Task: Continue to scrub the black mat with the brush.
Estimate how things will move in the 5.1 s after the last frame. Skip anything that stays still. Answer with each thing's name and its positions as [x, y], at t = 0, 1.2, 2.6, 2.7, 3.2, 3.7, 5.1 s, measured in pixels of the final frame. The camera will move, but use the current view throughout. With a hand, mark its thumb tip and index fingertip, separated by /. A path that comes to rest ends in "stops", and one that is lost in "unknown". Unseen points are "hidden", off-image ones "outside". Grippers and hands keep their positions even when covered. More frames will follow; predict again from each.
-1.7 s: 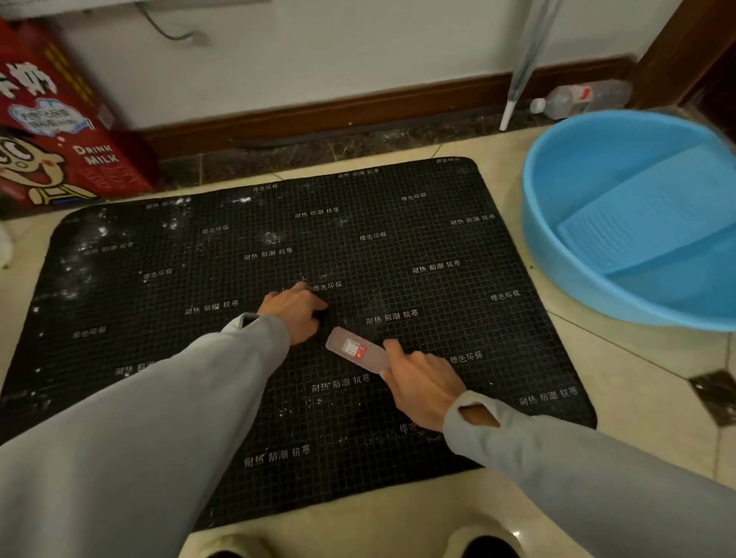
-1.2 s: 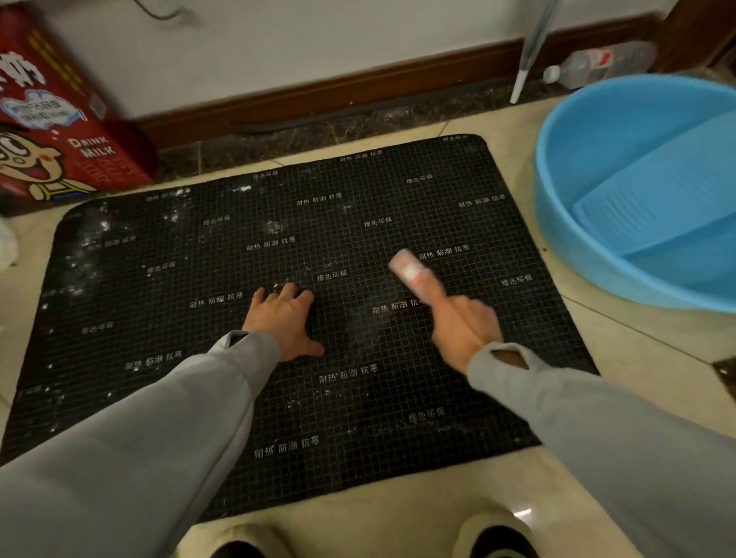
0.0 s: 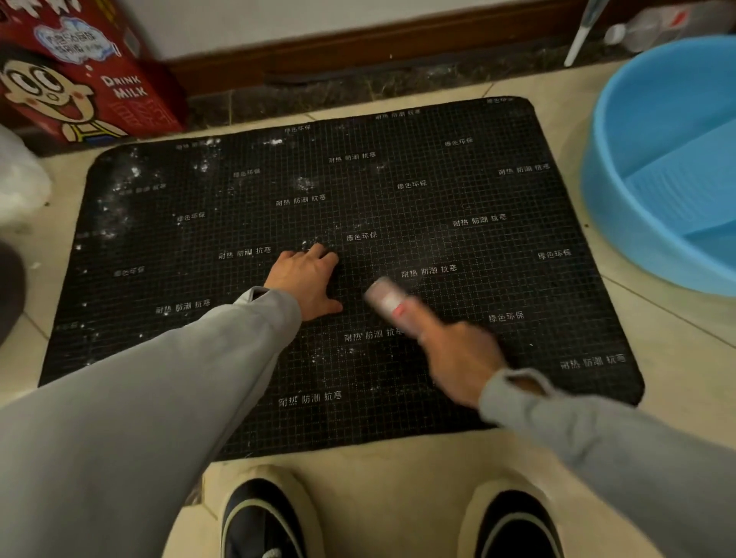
pink scrub brush: [399, 309] [400, 287] [329, 342] [331, 336] [395, 359] [398, 420] [444, 394]
left hand: [344, 306]/[335, 260] [315, 315]/[336, 289] [282, 352]/[296, 302] [283, 352]/[297, 302] [318, 382]/[327, 330] [339, 374]/[344, 331] [362, 396]/[347, 336]
right hand: [430, 339]/[412, 295] [415, 312]/[411, 272] [355, 375]/[341, 325] [358, 368]/[344, 320] [434, 382]/[406, 340] [447, 447]/[404, 408] [479, 431]/[467, 386]

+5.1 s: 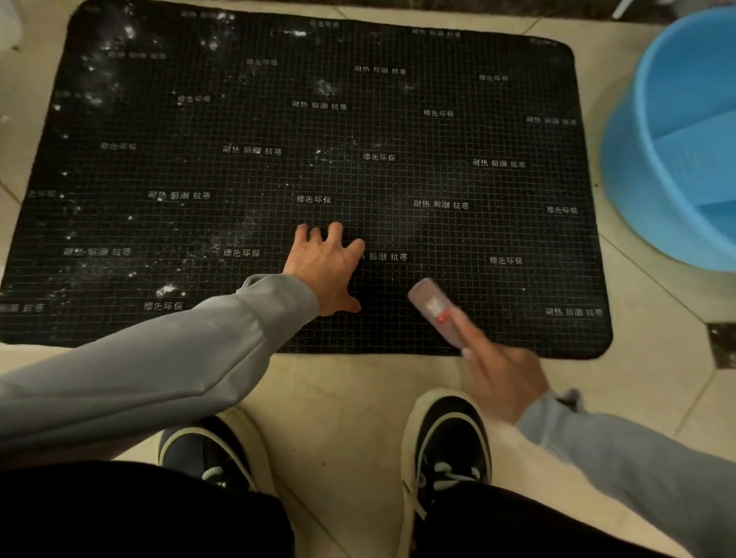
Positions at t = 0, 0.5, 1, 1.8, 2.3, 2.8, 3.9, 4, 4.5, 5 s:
pink scrub brush: [440, 314] [486, 329] [527, 344] [240, 319] [222, 321] [217, 245] [175, 269] [175, 297] [165, 331] [125, 285]
left hand: [359, 309]/[352, 251] [360, 309]/[352, 248] [359, 308]/[351, 250] [227, 230]/[246, 229] [217, 212]/[246, 227] [121, 264]/[109, 232] [97, 283]/[99, 245] [112, 287]/[97, 246] [113, 284]/[97, 242] [115, 310]/[41, 261]
right hand: [469, 348]/[463, 311] [505, 366]/[507, 329] [554, 378]/[555, 342] [283, 346]/[245, 300] [271, 350]/[227, 301] [250, 269]/[225, 227] [219, 289]/[182, 251] [220, 324]/[184, 281] [207, 355]/[169, 314] [185, 295]/[127, 263]

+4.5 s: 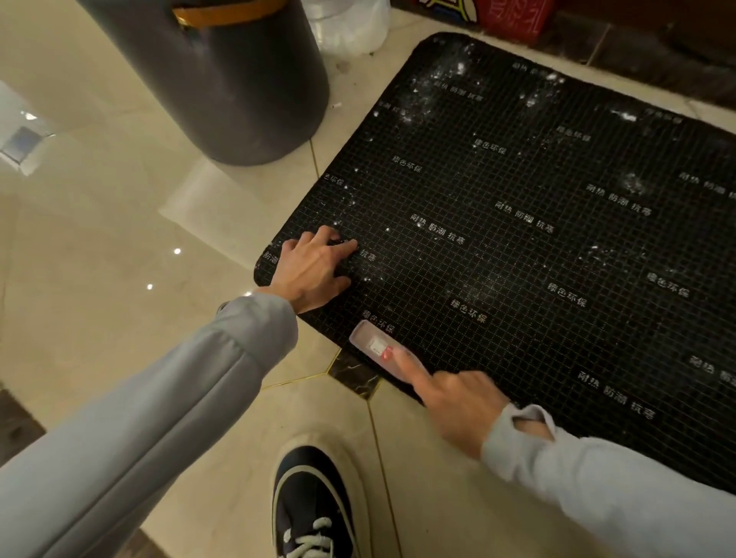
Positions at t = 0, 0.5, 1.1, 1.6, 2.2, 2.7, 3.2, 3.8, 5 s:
pink scrub brush: [384, 351] [367, 287] [431, 286] [519, 274] [545, 256] [565, 277] [579, 284] [617, 258] [705, 237]
left hand: [353, 277]/[357, 236] [343, 299]/[312, 230] [371, 295]/[347, 221] [426, 325]/[413, 245] [526, 321]/[513, 274] [535, 324]/[527, 274] [535, 323]/[524, 281] [538, 323]/[524, 279] [579, 295]/[574, 231]
right hand: [407, 394]/[395, 338] [405, 321]/[380, 272] [454, 321]/[445, 275] [535, 316]/[536, 264] [567, 287]/[562, 248] [599, 317]/[587, 269] [620, 328]/[601, 278] [673, 306]/[640, 258] [735, 294]/outside

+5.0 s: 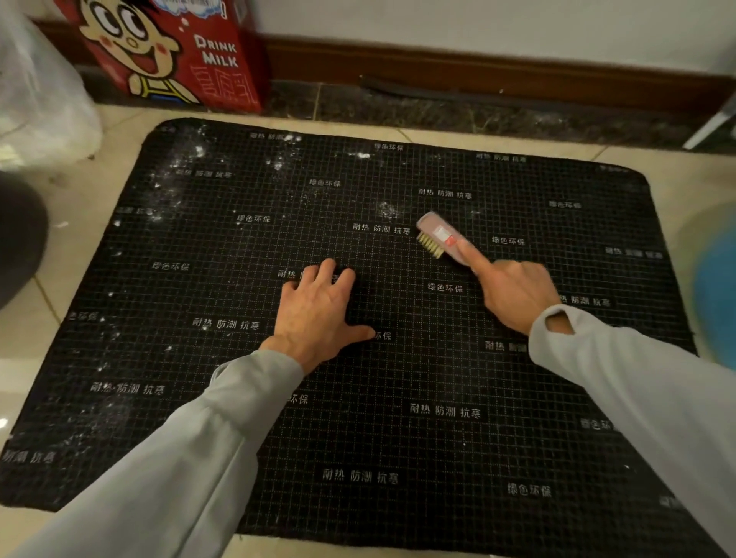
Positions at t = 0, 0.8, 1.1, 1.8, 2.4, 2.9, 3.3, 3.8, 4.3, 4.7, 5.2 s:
pink scrub brush: [449, 239] [393, 202] [389, 198] [353, 190] [373, 143] [416, 132] [260, 216] [281, 184] [270, 181] [260, 152] [272, 154]
left hand: [376, 333]/[351, 273] [387, 312]/[355, 264] [385, 292]/[351, 253] [384, 292]/[357, 235] [382, 297]/[348, 255] [382, 294]/[352, 248] [334, 259]/[313, 250] [314, 266]/[283, 262] [320, 282]/[289, 275] [318, 288]/[284, 283] [318, 292]/[286, 286]
right hand: [487, 277]/[470, 235] [422, 218]/[399, 199] [418, 216]/[403, 193] [389, 205]/[368, 182] [398, 167]/[383, 142] [442, 161]/[449, 160] [296, 218]/[309, 227] [316, 195]/[322, 203] [304, 181]/[309, 187] [291, 166]/[298, 167] [307, 161]/[314, 157]

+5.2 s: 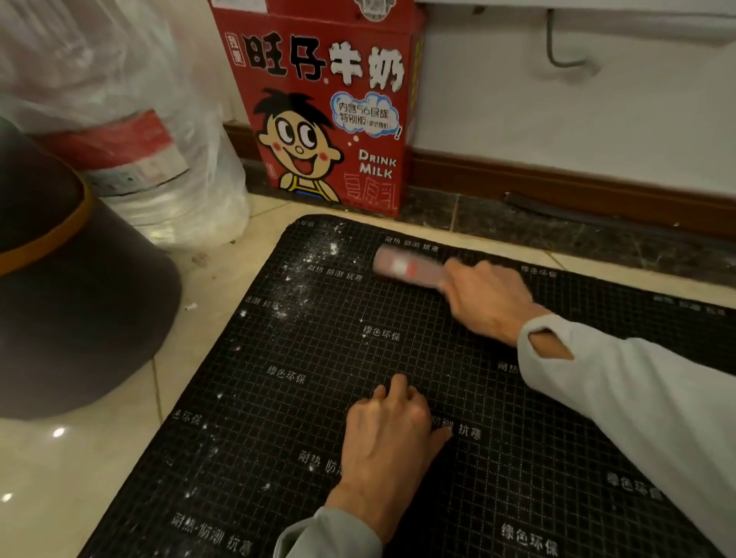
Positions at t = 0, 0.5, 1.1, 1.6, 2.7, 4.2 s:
pink scrub brush: [411, 268] [318, 310] [339, 275] [324, 267] [351, 219] [275, 313]
left hand: [451, 453]/[413, 438] [401, 410]/[367, 350] [404, 410]/[366, 341] [402, 409]/[364, 341] [399, 415]/[357, 348] [355, 540]/[321, 438]
right hand: [450, 282]/[456, 278] [350, 319]/[359, 324] [376, 295]/[376, 292] [363, 285]/[365, 280] [376, 239]/[381, 237] [276, 346]/[295, 341]

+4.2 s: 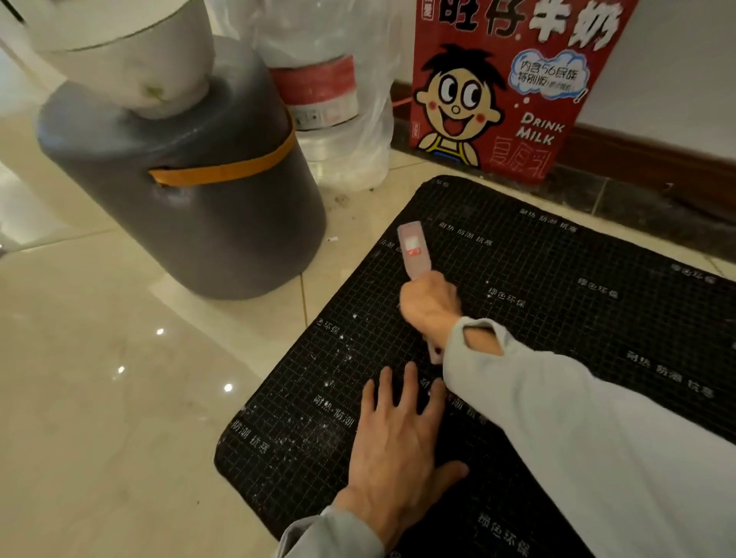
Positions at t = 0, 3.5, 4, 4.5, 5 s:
pink scrub brush: [416, 255] [251, 448] [371, 389] [396, 397] [356, 422]
left hand: [469, 458]/[450, 368] outside/[387, 527] [244, 454]/[267, 417] [228, 434]/[268, 416] [232, 428]/[268, 419]
right hand: [414, 284]/[425, 285] [283, 475]/[299, 471] [394, 428]/[405, 436] [419, 441]/[427, 454] [376, 470]/[390, 478]

